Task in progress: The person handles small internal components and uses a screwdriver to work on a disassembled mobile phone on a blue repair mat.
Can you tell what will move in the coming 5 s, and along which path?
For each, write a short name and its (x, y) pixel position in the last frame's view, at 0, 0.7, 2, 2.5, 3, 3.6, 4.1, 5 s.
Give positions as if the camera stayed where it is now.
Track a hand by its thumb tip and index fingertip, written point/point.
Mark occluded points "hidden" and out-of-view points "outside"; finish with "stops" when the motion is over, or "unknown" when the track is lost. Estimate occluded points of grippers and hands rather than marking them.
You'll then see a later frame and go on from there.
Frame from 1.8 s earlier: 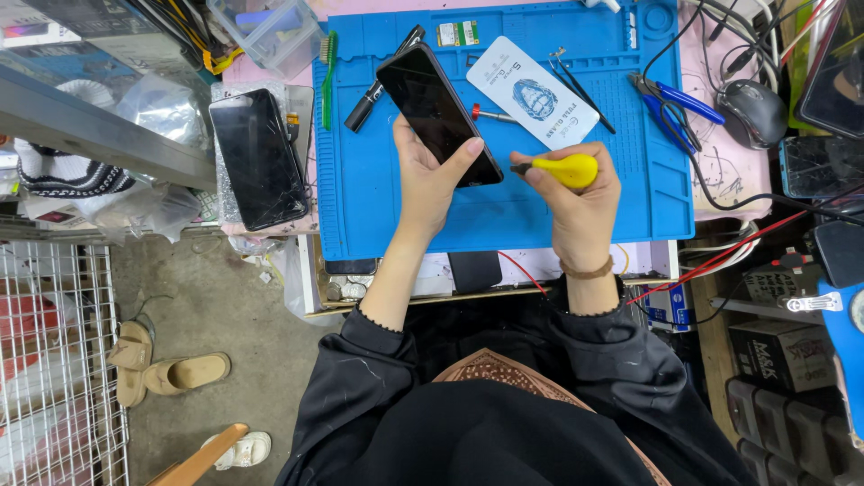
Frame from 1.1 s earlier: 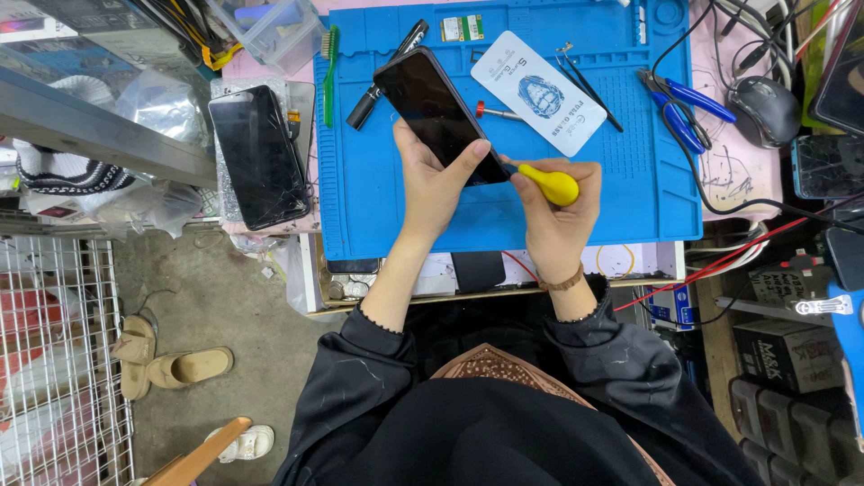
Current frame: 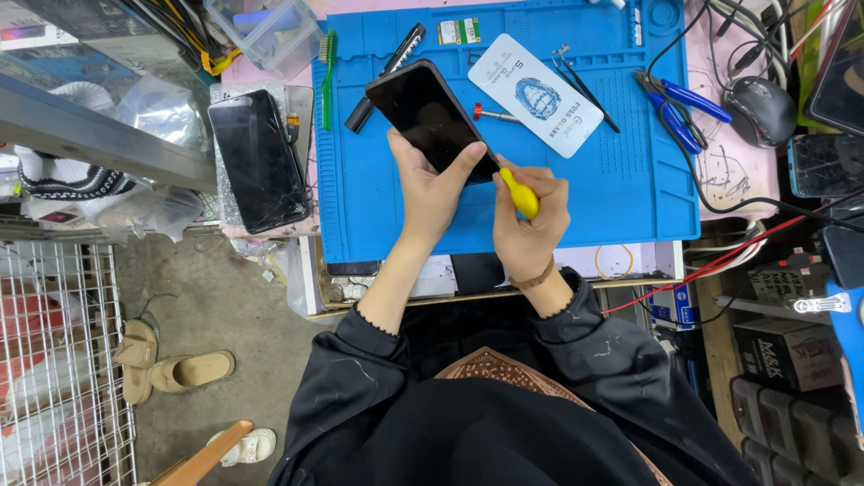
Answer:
black smartphone under repair: (431, 120) (440, 123) (437, 122) (442, 128) (446, 130) (448, 133) (449, 141) (462, 147)
yellow-handled pry tool: (518, 193) (538, 189) (523, 189) (513, 190) (546, 144) (531, 146) (515, 192) (533, 185)
left hand: (478, 147)/(431, 118) (487, 156)/(439, 115) (478, 146)/(429, 111) (484, 151)/(432, 101) (484, 153)/(438, 109) (487, 157)/(439, 110) (500, 172)/(446, 122) (511, 178)/(461, 131)
right hand: (497, 179)/(520, 179) (509, 179)/(535, 175) (498, 172)/(507, 161) (489, 155)/(500, 146) (501, 149)/(503, 143) (491, 138)/(497, 130) (481, 164)/(494, 153) (490, 166)/(507, 143)

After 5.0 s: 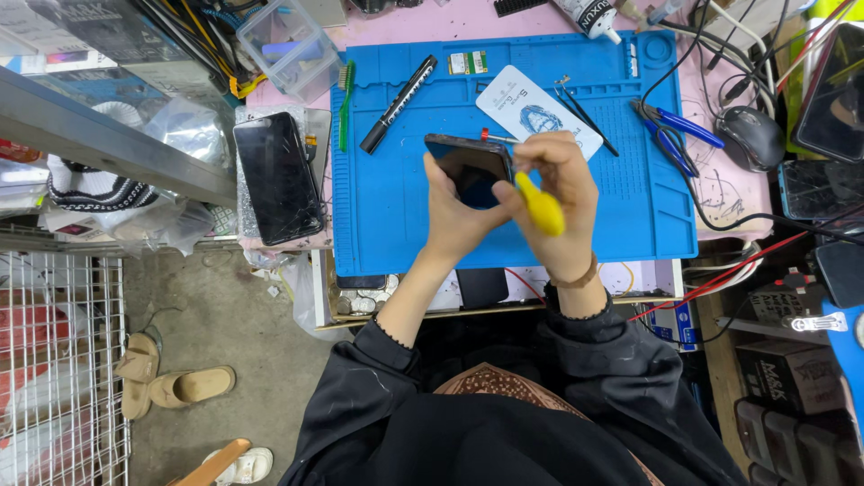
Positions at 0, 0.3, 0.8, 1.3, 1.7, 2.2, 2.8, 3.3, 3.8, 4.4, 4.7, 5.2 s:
black smartphone under repair: (471, 167) (475, 172) (489, 194) (482, 167) (481, 168) (484, 173) (501, 189) (524, 177) (502, 186) (484, 172) (481, 175) (486, 168)
yellow-handled pry tool: (540, 204) (529, 215) (532, 221) (571, 198) (541, 208) (588, 171) (584, 212) (628, 221) (577, 272) (555, 244) (579, 228) (591, 224)
left hand: (517, 197)/(470, 152) (517, 192)/(470, 156) (528, 192)/(486, 160) (527, 191)/(476, 155) (527, 187)/(476, 154) (528, 194)/(476, 164) (536, 205)/(490, 171) (520, 197)/(472, 144) (457, 164)/(504, 171) (485, 151)/(473, 154) (488, 154)/(462, 155) (505, 158)/(457, 136)
right hand: (499, 185)/(516, 164) (508, 194)/(524, 170) (522, 175)/(541, 167) (541, 185)/(556, 170) (523, 180)/(541, 169) (551, 172)/(562, 154) (552, 200)/(550, 181) (586, 198)/(606, 186) (552, 236)/(573, 235) (537, 211)/(550, 206) (548, 210)/(561, 199) (556, 215)/(567, 204)

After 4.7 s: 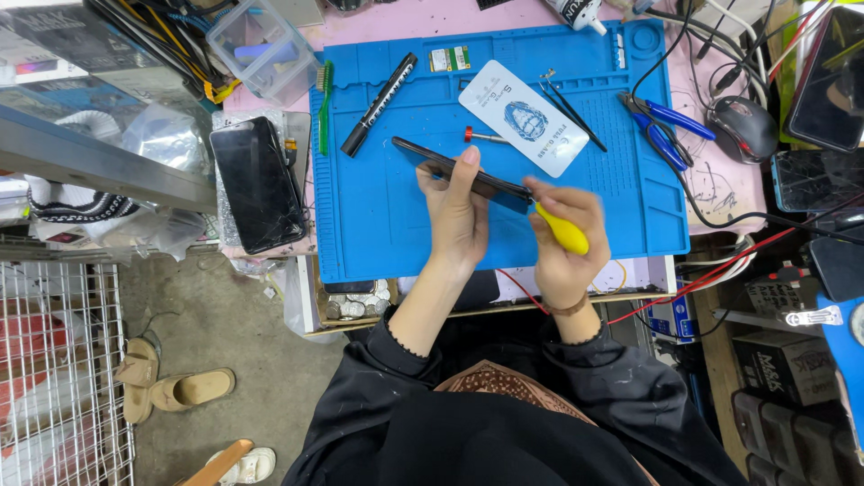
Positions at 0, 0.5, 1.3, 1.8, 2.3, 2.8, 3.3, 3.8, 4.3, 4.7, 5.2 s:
black smartphone under repair: (464, 175) (469, 168) (458, 169) (450, 158) (436, 148) (456, 168) (433, 173) (432, 178) (426, 177) (415, 191) (416, 192)
yellow-handled pry tool: (562, 229) (573, 222) (502, 211) (476, 178) (420, 194) (549, 118) (548, 176) (583, 168) stops
thin black phone frame: hidden hidden hidden hidden hidden (457, 161) (440, 174) (444, 179) (464, 171) (475, 155) (533, 114)
left hand: (469, 154)/(445, 155) (486, 158)/(439, 136) (508, 198)/(420, 129) (498, 174)/(432, 129) (499, 163)/(422, 129) (482, 173)/(426, 130) (432, 171)/(431, 130) (435, 183)/(427, 133) (423, 180)/(430, 130) (400, 172)/(428, 132) (397, 169)/(438, 127)
right hand: (531, 210)/(543, 200) (540, 215)/(550, 204) (490, 201)/(497, 182) (475, 167)/(476, 151) (453, 160)/(443, 143) (536, 108)/(542, 89) (552, 178)/(555, 144) (519, 197)/(527, 162) (519, 187)/(508, 170) (536, 173)/(533, 155) (595, 129)/(595, 114)

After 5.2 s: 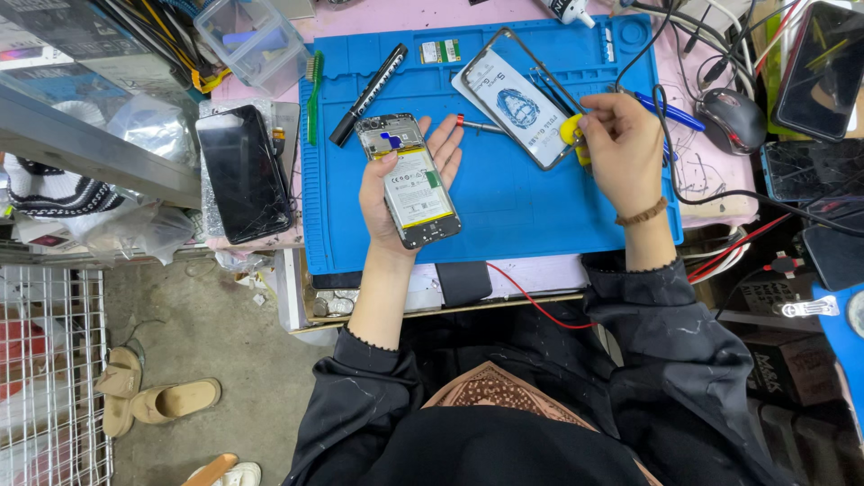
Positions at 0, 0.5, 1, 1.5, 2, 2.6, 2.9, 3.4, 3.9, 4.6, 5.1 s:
black smartphone under repair: (409, 181) (405, 177) (409, 178) (408, 178) (413, 177) (420, 179) (415, 180) (417, 181) (415, 180) (465, 171) (469, 183)
red-capped precision screwdriver: (490, 128) (490, 128) (490, 128) (469, 112) (473, 114) (482, 119) stops
left hand: (390, 156)/(430, 118) (384, 155)/(421, 110) (391, 153)/(424, 113) (391, 150)/(423, 114) (394, 149)/(425, 114) (409, 156)/(440, 117) (402, 155)/(437, 114) (405, 154)/(437, 116) (404, 165)/(419, 111) (425, 171)/(377, 117) (468, 227)/(419, 120)
right hand: (585, 119)/(584, 105) (526, 148)/(522, 136) (499, 136)/(489, 131) (482, 130)/(480, 130) (454, 156)/(449, 150) (465, 172)/(458, 166) (496, 116)/(497, 112) (531, 94)/(524, 86) (534, 149)/(531, 85) (498, 229)/(489, 146) (511, 220)/(486, 156)

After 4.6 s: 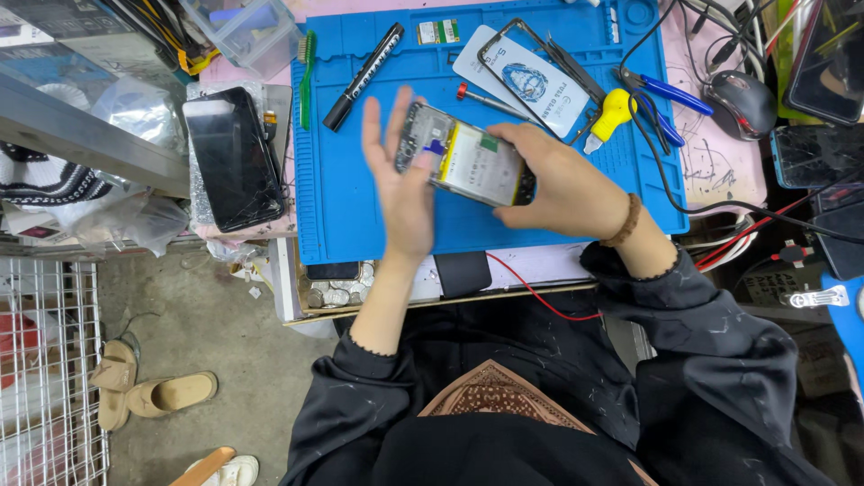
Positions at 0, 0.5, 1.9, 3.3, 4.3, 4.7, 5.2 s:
red-capped precision screwdriver: (494, 104) (494, 104) (504, 96) (549, 60) (448, 82) (434, 98) (430, 102)
left hand: (424, 156)/(374, 100) (469, 217)/(418, 104) (472, 148)/(466, 131) (443, 169)/(422, 137) (463, 203)/(412, 103) stops
right hand: (499, 219)/(491, 132) (513, 210)/(487, 144) (532, 90)/(533, 74) (567, 55)/(603, 8) (466, 87)/(475, 45) (442, 118)/(444, 58) (437, 117)/(434, 64)

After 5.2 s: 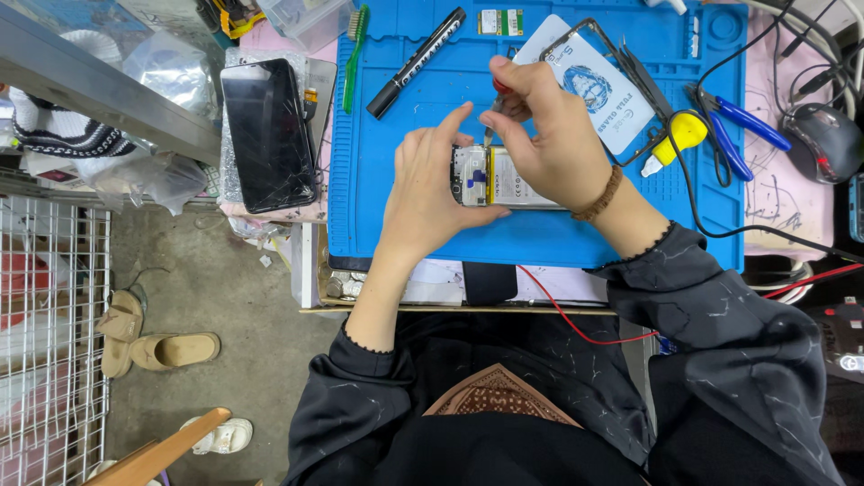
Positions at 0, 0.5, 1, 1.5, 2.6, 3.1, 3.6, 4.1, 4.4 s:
red-capped precision screwdriver: (493, 115) (490, 115) (504, 111) (504, 107) (509, 92) (504, 93) (514, 84) (545, 62) (519, 77)
left hand: (501, 215)/(467, 106) (490, 154)/(472, 85) (493, 131)/(485, 122) (497, 135)/(489, 120) (503, 133)/(495, 101) (501, 130)/(494, 106) (484, 150)/(477, 129) (448, 120)/(447, 115) (420, 114)/(421, 108)
right hand: (490, 121)/(498, 65) (493, 127)/(481, 88) (495, 122)/(498, 80) (499, 114)/(504, 58) (499, 110)/(508, 61) (506, 105)/(512, 42) (511, 93)/(538, 30) (539, 70)/(593, 13) (516, 91)/(552, 27)

